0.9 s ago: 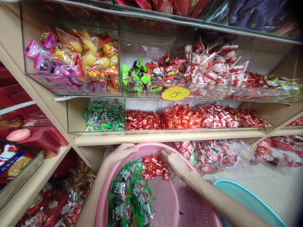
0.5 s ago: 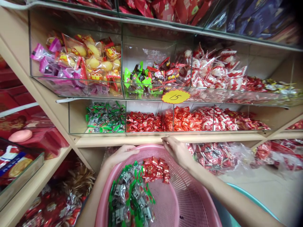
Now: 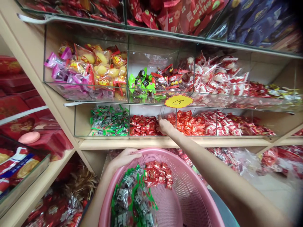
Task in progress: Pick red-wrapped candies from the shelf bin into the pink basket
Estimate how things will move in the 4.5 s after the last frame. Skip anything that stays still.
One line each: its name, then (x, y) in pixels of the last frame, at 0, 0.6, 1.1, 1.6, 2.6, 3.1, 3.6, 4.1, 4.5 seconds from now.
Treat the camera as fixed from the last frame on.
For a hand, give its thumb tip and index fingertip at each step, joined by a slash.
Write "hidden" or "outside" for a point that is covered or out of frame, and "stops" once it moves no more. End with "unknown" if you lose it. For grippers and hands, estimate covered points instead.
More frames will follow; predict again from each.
red-wrapped candy: hidden hidden (158, 134) (160, 144) (163, 153) (166, 161) (161, 161) (159, 162) hidden
right hand: (158, 128)/(159, 118) (157, 124)/(158, 124) (161, 135)/(162, 136) (163, 145)/(161, 143) (164, 157)/(163, 148) (166, 164)/(164, 157) (163, 166)/(158, 155) (163, 166)/(157, 158) (162, 154)/(156, 150)

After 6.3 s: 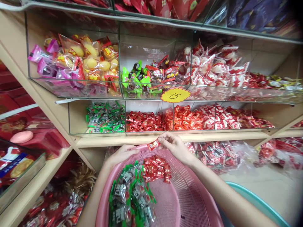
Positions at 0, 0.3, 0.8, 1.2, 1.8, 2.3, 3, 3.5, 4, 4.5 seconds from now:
red-wrapped candy: (154, 145) (156, 149) (151, 153) (151, 156) (150, 158) hidden hidden hidden hidden hidden
red-wrapped candy: hidden hidden hidden hidden hidden hidden hidden (152, 123) (156, 134) (166, 155)
right hand: (160, 139)/(159, 141) (159, 141)/(158, 142) (151, 150)/(151, 152) (151, 152)/(153, 153) (151, 166)/(151, 159) (152, 166)/(148, 160) (148, 126)/(152, 125) (153, 122)/(154, 122) (162, 133)/(162, 134) (169, 149)/(167, 148)

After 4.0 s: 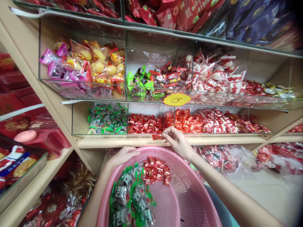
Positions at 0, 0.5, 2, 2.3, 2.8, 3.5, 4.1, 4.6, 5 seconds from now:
pink plastic basket: (158, 191) (159, 189) (159, 194) (159, 191) (159, 190) (160, 177) (160, 180) (164, 187) (164, 185)
red-wrapped candy: (158, 136) (167, 157) (164, 158) (163, 157) (163, 156) hidden hidden hidden hidden
red-wrapped candy: hidden hidden hidden hidden hidden hidden (162, 133) (181, 150) (180, 157)
left hand: (141, 152)/(142, 156) (142, 152)/(142, 157) (142, 152)/(143, 155) (142, 152)/(141, 158) (142, 152)/(140, 158) (144, 150)/(144, 155) (145, 151)/(146, 153) (147, 151)/(147, 155) (148, 151)/(147, 156)
right hand: (165, 135)/(164, 136) (170, 152)/(168, 150) (159, 160)/(158, 154) (158, 160)/(158, 155) (162, 156)/(161, 153) (149, 124)/(143, 124) (166, 135)/(163, 133) (186, 151)/(182, 142) (181, 162)/(182, 154)

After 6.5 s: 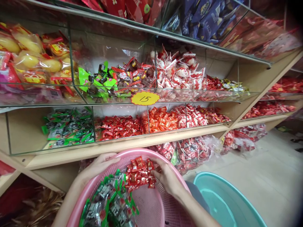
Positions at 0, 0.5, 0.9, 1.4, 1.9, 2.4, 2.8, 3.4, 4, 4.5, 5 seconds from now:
pink plastic basket: (137, 193) (137, 192) (138, 192) (137, 187) (134, 181) (135, 175) (134, 178) (135, 179) (136, 204) (132, 206) (132, 211)
red-wrapped candy: hidden hidden hidden hidden hidden hidden hidden hidden (144, 155) (148, 159) (145, 163)

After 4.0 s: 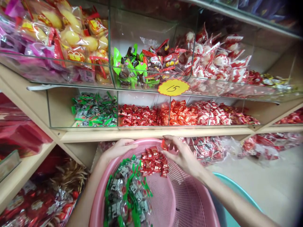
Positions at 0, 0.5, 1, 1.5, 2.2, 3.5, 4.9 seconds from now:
pink plastic basket: (154, 187) (150, 188) (151, 192) (151, 192) (151, 185) (151, 176) (152, 182)
red-wrapped candy: (165, 144) (166, 149) (164, 152) (163, 154) (162, 154) hidden hidden
red-wrapped candy: hidden hidden hidden hidden hidden (147, 115) (161, 137)
right hand: (165, 151)/(163, 139) (165, 153)/(168, 147) (164, 158)/(168, 155) (165, 158)/(164, 156) (161, 158)/(160, 152) (149, 118)/(148, 120) (168, 138)/(169, 138)

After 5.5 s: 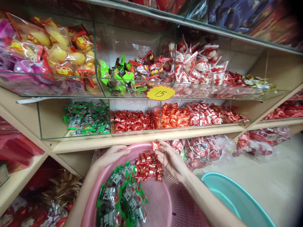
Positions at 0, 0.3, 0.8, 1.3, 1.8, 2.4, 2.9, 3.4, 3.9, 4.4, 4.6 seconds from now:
pink plastic basket: (147, 189) (146, 187) (148, 189) (147, 189) (148, 190) (147, 191) (146, 183) (146, 184) (146, 181) (146, 185) (148, 189)
red-wrapped candy: (156, 146) (158, 144) (162, 149) (160, 152) (160, 155) (156, 156) hidden hidden hidden hidden hidden
red-wrapped candy: hidden hidden hidden hidden hidden hidden hidden hidden (140, 116) (150, 131) (150, 137)
right hand: (161, 148)/(160, 141) (164, 147)/(165, 144) (168, 150)/(167, 147) (164, 156)/(163, 149) (160, 159)/(158, 150) (155, 158)/(152, 150) (155, 160)/(151, 152) (141, 123)/(138, 120) (141, 122)/(139, 118) (152, 134)/(149, 132) (155, 140)/(152, 140)

